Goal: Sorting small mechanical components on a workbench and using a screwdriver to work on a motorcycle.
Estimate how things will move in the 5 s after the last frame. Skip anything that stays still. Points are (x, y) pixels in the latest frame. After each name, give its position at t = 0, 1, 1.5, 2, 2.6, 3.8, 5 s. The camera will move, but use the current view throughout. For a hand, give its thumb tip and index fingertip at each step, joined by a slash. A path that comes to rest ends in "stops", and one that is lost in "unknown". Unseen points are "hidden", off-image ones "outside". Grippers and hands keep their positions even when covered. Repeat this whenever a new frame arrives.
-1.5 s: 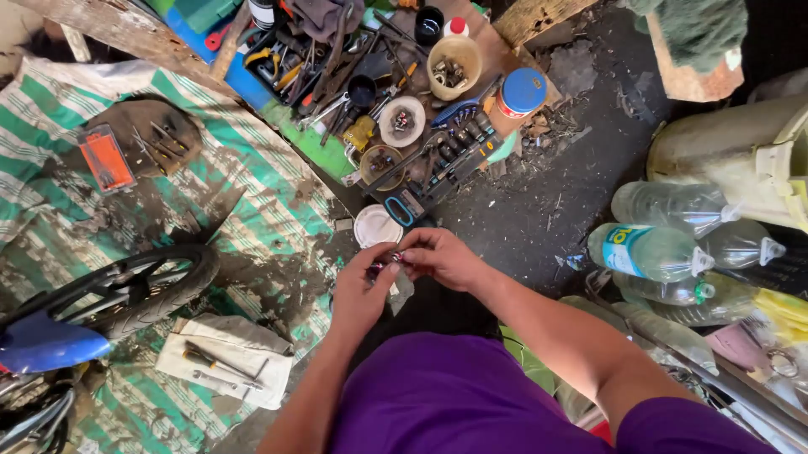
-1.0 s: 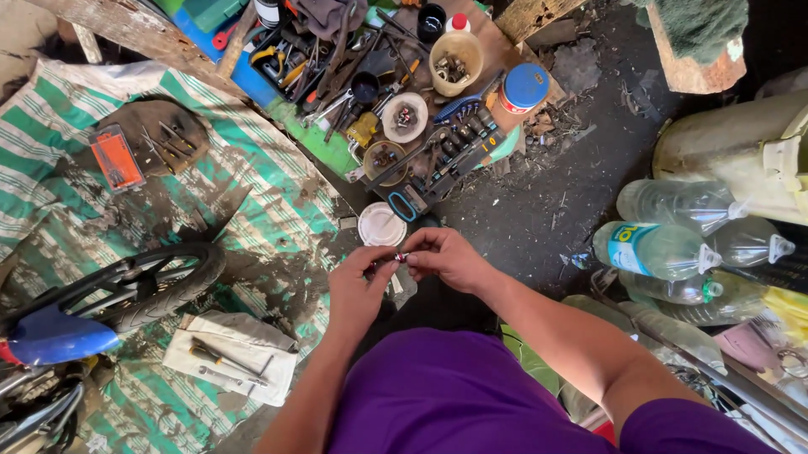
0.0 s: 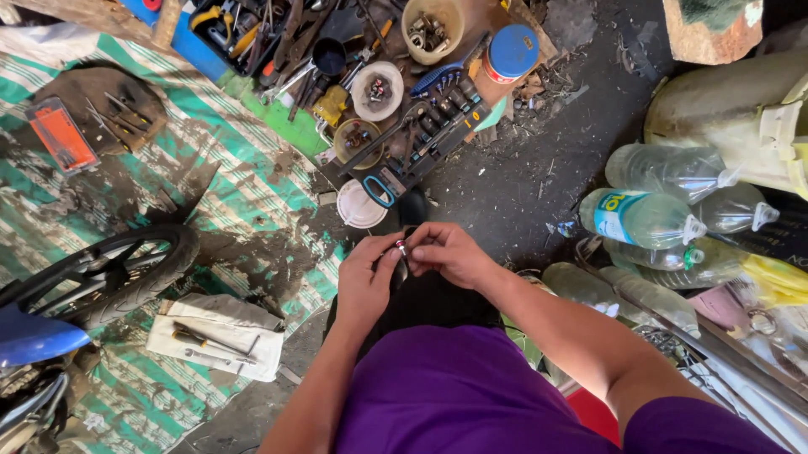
small silver bolt with red washer: (400, 247) (453, 200) (441, 195) (428, 208) (431, 211) (441, 204) (442, 207)
left hand: (395, 247)/(403, 234) (447, 201)/(453, 192) (435, 195)/(438, 186) (421, 210)/(426, 201) (424, 209)/(430, 205) (435, 205)/(439, 196) (438, 205)/(445, 201)
right hand: (412, 253)/(410, 246) (425, 99)/(430, 102) (407, 140)/(404, 118) (452, 98)/(449, 93) (433, 106)/(434, 91) (479, 96)/(475, 91) (469, 74)/(463, 65)

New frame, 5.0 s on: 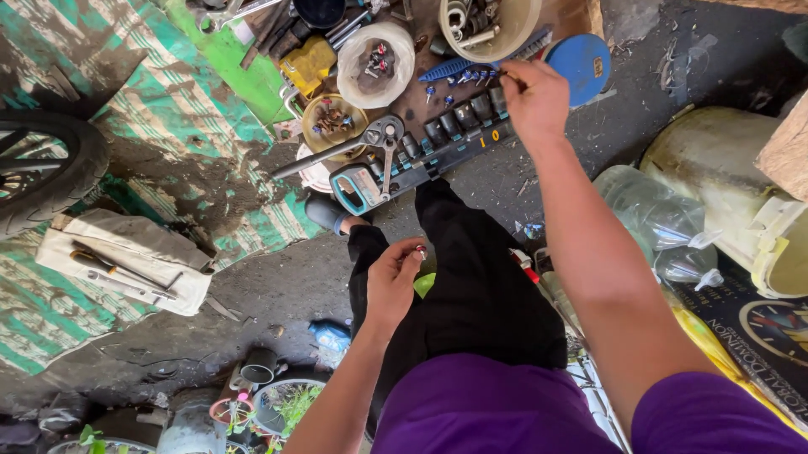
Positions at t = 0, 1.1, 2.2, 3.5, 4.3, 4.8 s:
small blue-headed bolt: (429, 92) (429, 92) (429, 92) (429, 92) (505, 78) (485, 73)
right hand: (503, 78)/(500, 62) (528, 74)/(514, 71) (506, 65)/(518, 83) (440, 97)/(437, 89) (514, 73)/(510, 78) (499, 65)/(498, 58)

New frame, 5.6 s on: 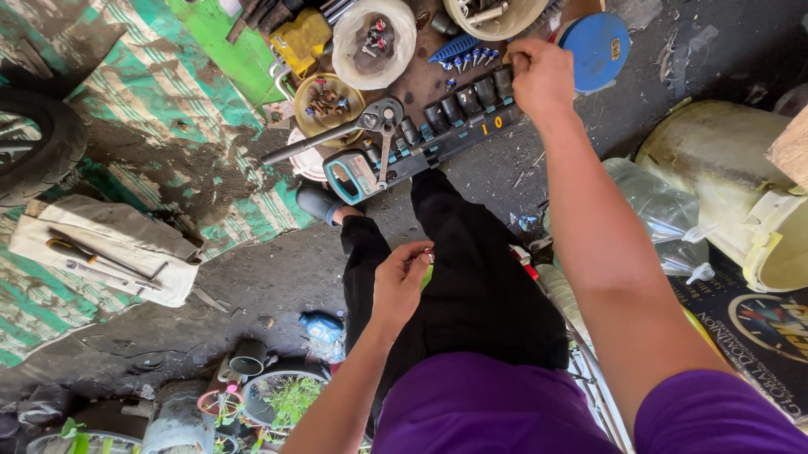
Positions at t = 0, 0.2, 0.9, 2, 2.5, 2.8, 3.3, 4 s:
small silver bolt with red washer: (429, 255) (430, 255) (426, 257) (416, 262) (416, 263) (414, 263) (413, 263) (419, 257)
small blue-headed bolt: (447, 66) (447, 66) hidden (457, 80) (453, 76) (447, 76) (430, 78) (430, 79)
left hand: (426, 255)/(432, 245) (427, 255)/(433, 246) (423, 257)/(429, 247) (413, 262)/(419, 253) (412, 264)/(419, 255) (410, 264)/(418, 254) (408, 264)/(416, 256) (415, 259)/(422, 248)
right hand: (524, 56)/(506, 55) (516, 55)/(508, 41) (443, 80)/(450, 83) (466, 76)/(464, 76) (451, 82)/(452, 71) (445, 81)/(441, 73) (430, 85)/(431, 67) (464, 99)/(461, 80)

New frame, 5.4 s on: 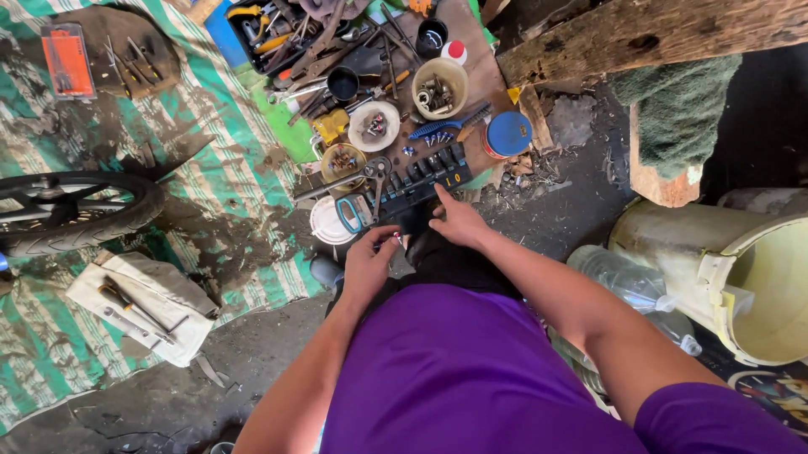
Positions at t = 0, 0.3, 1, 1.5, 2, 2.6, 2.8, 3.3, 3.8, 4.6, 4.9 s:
small silver bolt with red washer: (398, 237) (391, 237) (397, 239) (397, 233) (406, 224) (402, 222) (398, 214) (396, 174) (405, 185) (424, 211) (404, 237)
small silver bolt with red washer: hidden hidden hidden hidden hidden (426, 208) (434, 202) (426, 154) (432, 152) hidden hidden
left hand: (394, 241)/(399, 229) (389, 241)/(392, 228) (394, 244)/(398, 231) (394, 238)/(399, 223) (399, 222)/(405, 212) (403, 235)/(404, 201) (399, 223)/(393, 195) (402, 179)/(398, 154) (412, 169)/(410, 144) (418, 208)/(427, 200) (399, 243)/(405, 224)
right hand: (430, 223)/(436, 184) (427, 223)/(432, 188) (442, 200)/(455, 166) (440, 195)/(439, 179) (409, 226)/(402, 210) (432, 214)/(427, 197) (437, 209)/(434, 191) (425, 158)/(424, 149) (430, 157)/(431, 147) (429, 211)/(427, 213) (412, 232)/(412, 236)

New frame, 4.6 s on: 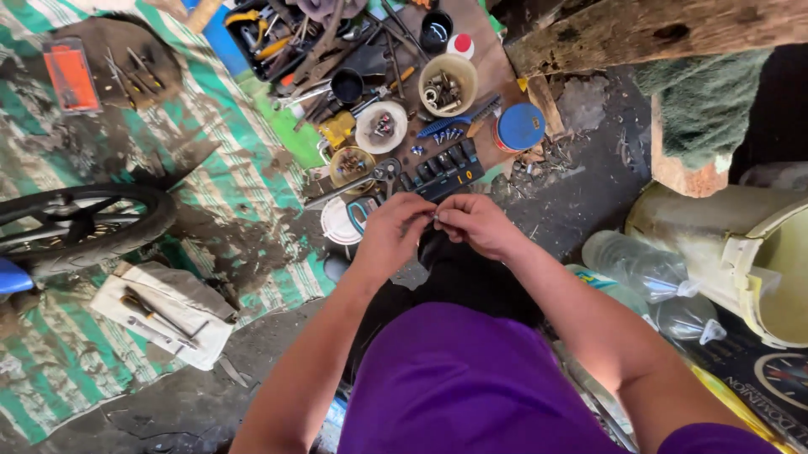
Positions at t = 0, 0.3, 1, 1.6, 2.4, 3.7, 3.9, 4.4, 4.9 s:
small silver bolt with red washer: (433, 217) (414, 246) (355, 293) (359, 287) (369, 272) (408, 256) (408, 254) (407, 248) (400, 244)
small silver bolt with red washer: hidden hidden hidden hidden (404, 271) (440, 243) (439, 241) hidden hidden
left hand: (427, 216)/(436, 207) (409, 253)/(415, 234) (349, 288)/(356, 277) (354, 282)/(359, 271) (366, 277)/(369, 259) (406, 261)/(403, 251) (405, 261)/(403, 249) (403, 255)/(400, 244) (395, 252)/(392, 240)
right hand: (438, 216)/(436, 218) (421, 240)/(422, 244) (358, 300)/(352, 297) (378, 280)/(365, 279) (377, 277)/(374, 272) (417, 247)/(410, 248) (414, 250)/(410, 247) (417, 235)/(410, 242) (420, 219)/(409, 231)

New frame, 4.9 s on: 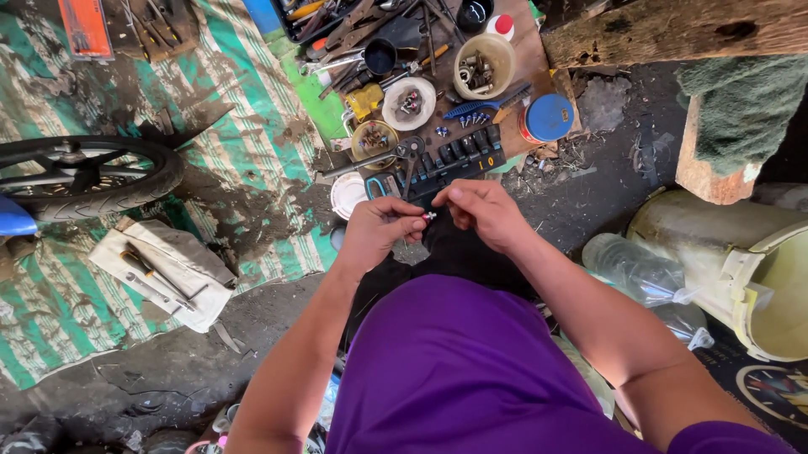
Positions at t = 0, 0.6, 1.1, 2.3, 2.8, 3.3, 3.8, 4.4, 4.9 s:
small silver bolt with red washer: (428, 216) (427, 208) (436, 204) (443, 209) (445, 212) (448, 208) (449, 207) (432, 194) (438, 175)
small silver bolt with red washer: hidden hidden hidden hidden hidden (472, 200) (476, 197) (459, 135) hidden
left hand: (423, 223)/(420, 211) (420, 216)/(418, 203) (429, 211)/(426, 199) (441, 214)/(439, 196) (437, 215)/(437, 201) (440, 214)/(441, 200) (441, 212)/(442, 198) (430, 196)/(426, 191) (434, 178)/(432, 173)
right hand: (453, 191)/(439, 203) (447, 192)/(432, 201) (463, 188)/(444, 194) (450, 204)/(449, 212) (456, 200)/(452, 215) (462, 213)/(452, 195) (458, 209)/(459, 195) (455, 136)/(463, 136) (488, 143)/(478, 142)

